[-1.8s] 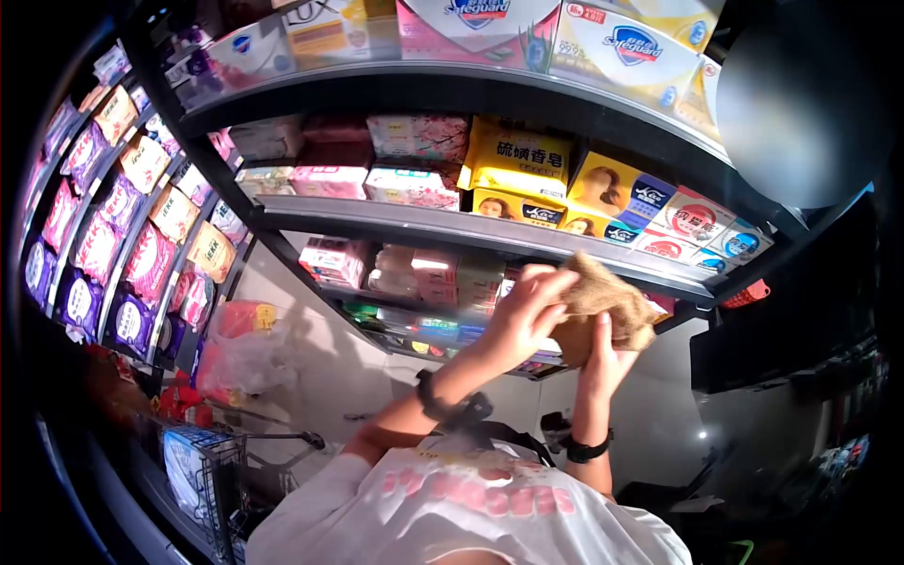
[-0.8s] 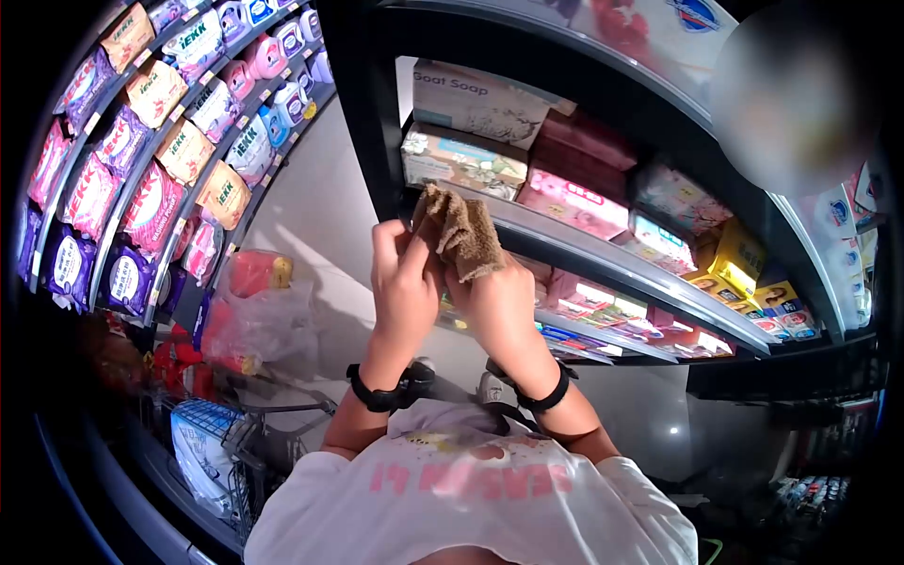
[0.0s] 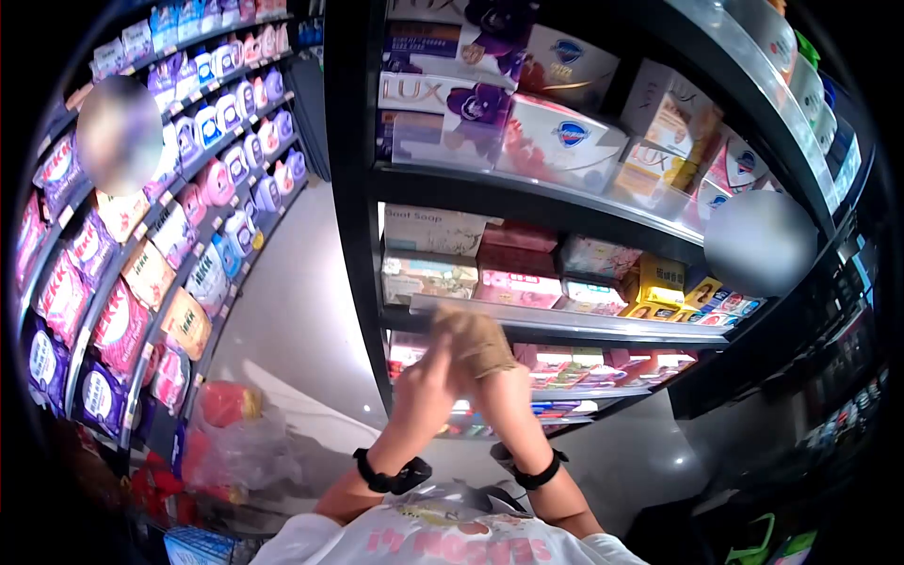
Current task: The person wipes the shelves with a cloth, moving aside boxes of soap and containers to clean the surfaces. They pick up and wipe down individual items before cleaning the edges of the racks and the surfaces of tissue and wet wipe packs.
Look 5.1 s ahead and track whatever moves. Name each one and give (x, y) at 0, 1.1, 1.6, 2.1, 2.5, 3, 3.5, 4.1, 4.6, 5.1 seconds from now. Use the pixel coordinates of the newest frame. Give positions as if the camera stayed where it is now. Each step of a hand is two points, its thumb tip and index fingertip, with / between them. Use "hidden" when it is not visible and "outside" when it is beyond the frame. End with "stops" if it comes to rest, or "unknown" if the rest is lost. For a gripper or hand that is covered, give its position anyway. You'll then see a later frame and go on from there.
brown cleaning cloth: (476, 343) (454, 205) (559, 244) (580, 245) (644, 248) (733, 275) (774, 291) (705, 347) (694, 346) (653, 345)
left hand: (452, 368)/(445, 330) (435, 272)/(426, 173) (515, 305)/(523, 224) (551, 286)/(551, 219) (619, 277)/(632, 210) (719, 300)/(730, 255) (757, 316)/(774, 277) (693, 370)/(709, 338) (683, 368)/(689, 336) (648, 365)/(650, 329)
right hand: (457, 362)/(462, 329) (503, 259)/(474, 177) (555, 257)/(584, 219) (582, 254)/(603, 223) (650, 273)/(665, 226) (733, 305)/(753, 259) (772, 313)/(786, 282) (703, 363)/(718, 336) (696, 360)/(707, 334) (653, 364)/(668, 332)

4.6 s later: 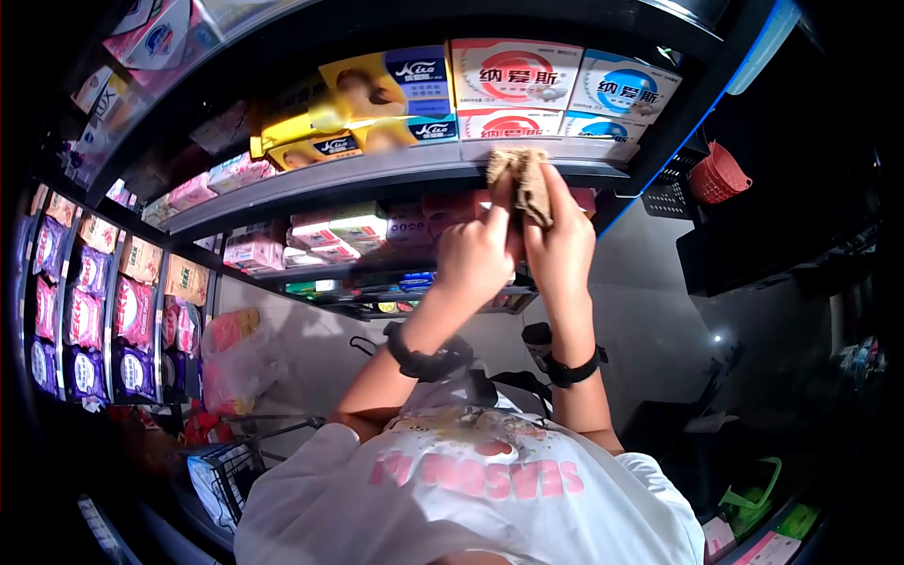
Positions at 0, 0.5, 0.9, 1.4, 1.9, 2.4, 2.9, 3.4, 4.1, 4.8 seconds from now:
brown cleaning cloth: (520, 184) (389, 194) (526, 188) (309, 214) (211, 253) (235, 270) (182, 251) (84, 192) (101, 287) (178, 300)
purple and white LUX soap box: (67, 134) (67, 134) (67, 134) (67, 134) (67, 134) (67, 134) (69, 132) (56, 157) (83, 301) (110, 343)
left hand: (511, 224)/(501, 167) (402, 224)/(373, 171) (497, 243)/(510, 178) (314, 247)/(285, 198) (192, 281)/(186, 245) unknown
right hand: (531, 209)/(544, 159) (407, 222)/(408, 168) (541, 210)/(547, 160) (331, 237)/(312, 197) (227, 256)/(220, 217) (233, 264)/(233, 231) (190, 258)/(177, 215) (91, 179)/(66, 159) (100, 295)/(95, 256) (166, 319)/(188, 269)

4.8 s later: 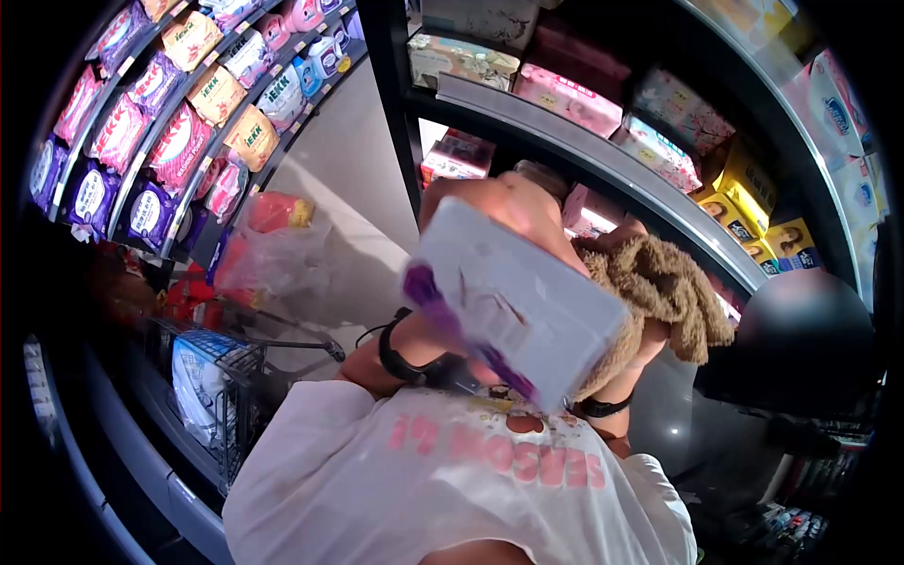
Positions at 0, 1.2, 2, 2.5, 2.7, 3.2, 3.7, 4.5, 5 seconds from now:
brown cleaning cloth: (657, 294) (561, 287) (619, 249) (575, 280) (614, 254) (631, 135) outside outside outside
purple and white LUX soap box: (511, 304) (498, 166) (569, 186) (559, 193) (560, 201) outside hidden hidden hidden
left hand: (515, 331)/(569, 237) (478, 146)/(505, 105) (529, 163)/(562, 135) (522, 150)/(550, 140) (535, 228)/(529, 160) (558, 7)/outside unknown
right hand: (651, 317)/(616, 230) (524, 291)/(556, 238) (603, 246)/(624, 204) (559, 282)/(573, 234) (605, 234)/(614, 212) (641, 153)/(612, 66) unknown

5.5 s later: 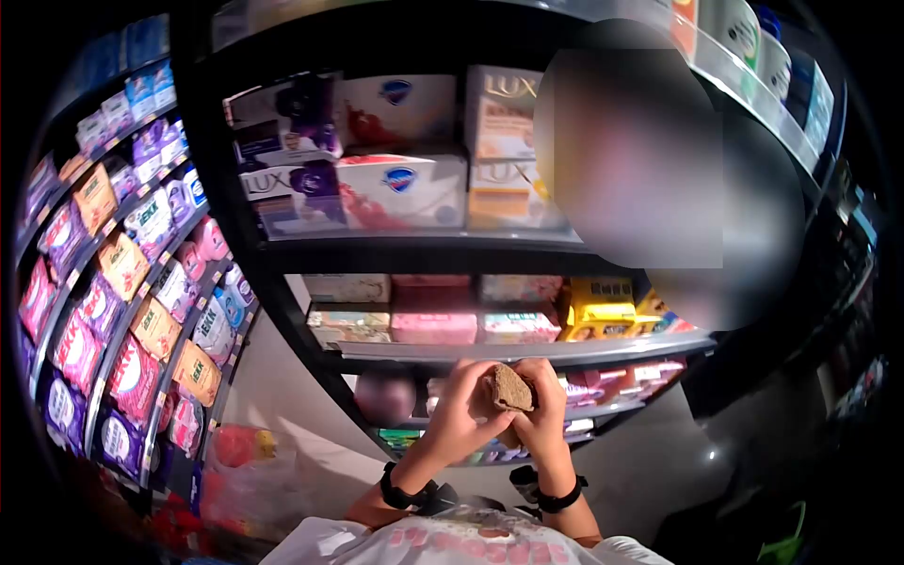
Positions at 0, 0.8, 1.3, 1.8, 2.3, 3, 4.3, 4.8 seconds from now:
brown cleaning cloth: (508, 393) (562, 448) (463, 442) (480, 442) (461, 440) (459, 448) (534, 409) (496, 451)
Whita plastic soap container with pink label: (452, 406) (452, 406) (452, 406) (452, 406) (452, 406) (454, 406) (440, 435) (456, 432)
left hand: (511, 410)/(496, 361) (551, 440)/(557, 433) (452, 438)/(452, 433) (467, 438)/(471, 427) (441, 435)/(447, 424) (442, 415)/(440, 394) (395, 439)/(439, 404) (480, 471)/(434, 397)
right hand: (504, 395)/(514, 371) (570, 438)/(578, 427) (478, 438)/(473, 423) (487, 430)/(484, 423) (472, 434)/(464, 422) (473, 435)/(469, 424) (539, 396)/(555, 371) (472, 496)/(486, 466)

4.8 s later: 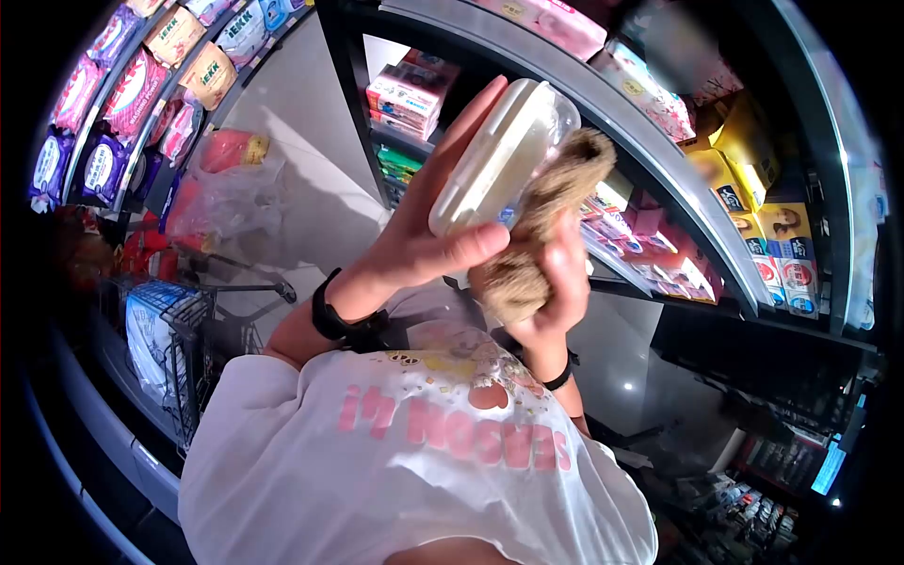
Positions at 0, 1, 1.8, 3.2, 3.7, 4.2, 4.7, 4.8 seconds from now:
brown cleaning cloth: (544, 226) (673, 259) (642, 252) (415, 451) (591, 514) (556, 445) (513, 380) (556, 367)
Whita plastic soap container with pink label: (501, 160) (604, 275) (536, 175) (291, 329) (502, 450) (472, 432) (423, 309) (403, 353)
left hand: (514, 242)/(497, 89) (616, 326)/(605, 166) (537, 272)/(419, 68) (190, 365)/(432, 183) (403, 524)/(630, 278) (371, 468)/(473, 281) (365, 325)/(441, 179) (355, 406)/(440, 173)
right hand: (465, 277)/(521, 239) (680, 271)/(699, 229) (621, 252)/(669, 207) (400, 431)/(441, 448) (582, 463)/(596, 453) (550, 429)/(584, 424) (500, 347)/(516, 327) (537, 350)/(553, 312)

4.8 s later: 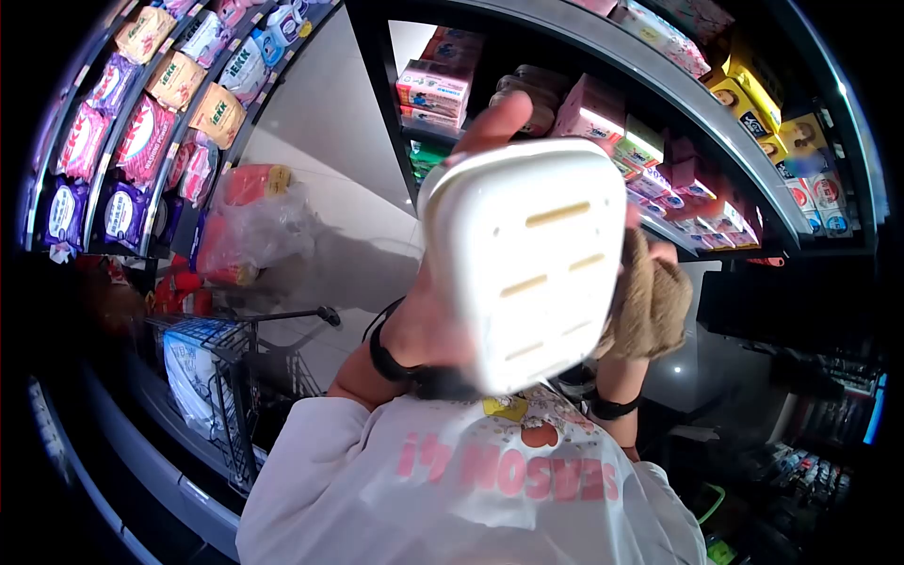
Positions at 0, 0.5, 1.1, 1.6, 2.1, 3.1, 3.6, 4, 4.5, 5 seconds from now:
brown cleaning cloth: (648, 299) (605, 280) (569, 265) (617, 244) (602, 233) (306, 153) (265, 83) (302, 26) outside hidden
Whita plastic soap container with pink label: (525, 263) (273, 186) (518, 206) (521, 124) (523, 133) (453, 99) hidden hidden hidden hidden
left hand: (498, 308)/(521, 97) (300, 415)/(482, 215) (490, 222)/(517, 175) (504, 132)/(511, 100) (507, 141)/(516, 110) (291, 122)/(292, 115) (266, 64)/(266, 69) (315, 5)/outside outside outside
right hand: (629, 282)/(632, 246) (588, 274)/(598, 256) (572, 222)/(554, 219) (612, 220)/(610, 210) (593, 218)/(592, 206) (291, 142)/(304, 133) (254, 106)/(275, 66) (305, 17)/(323, 9) outside unknown

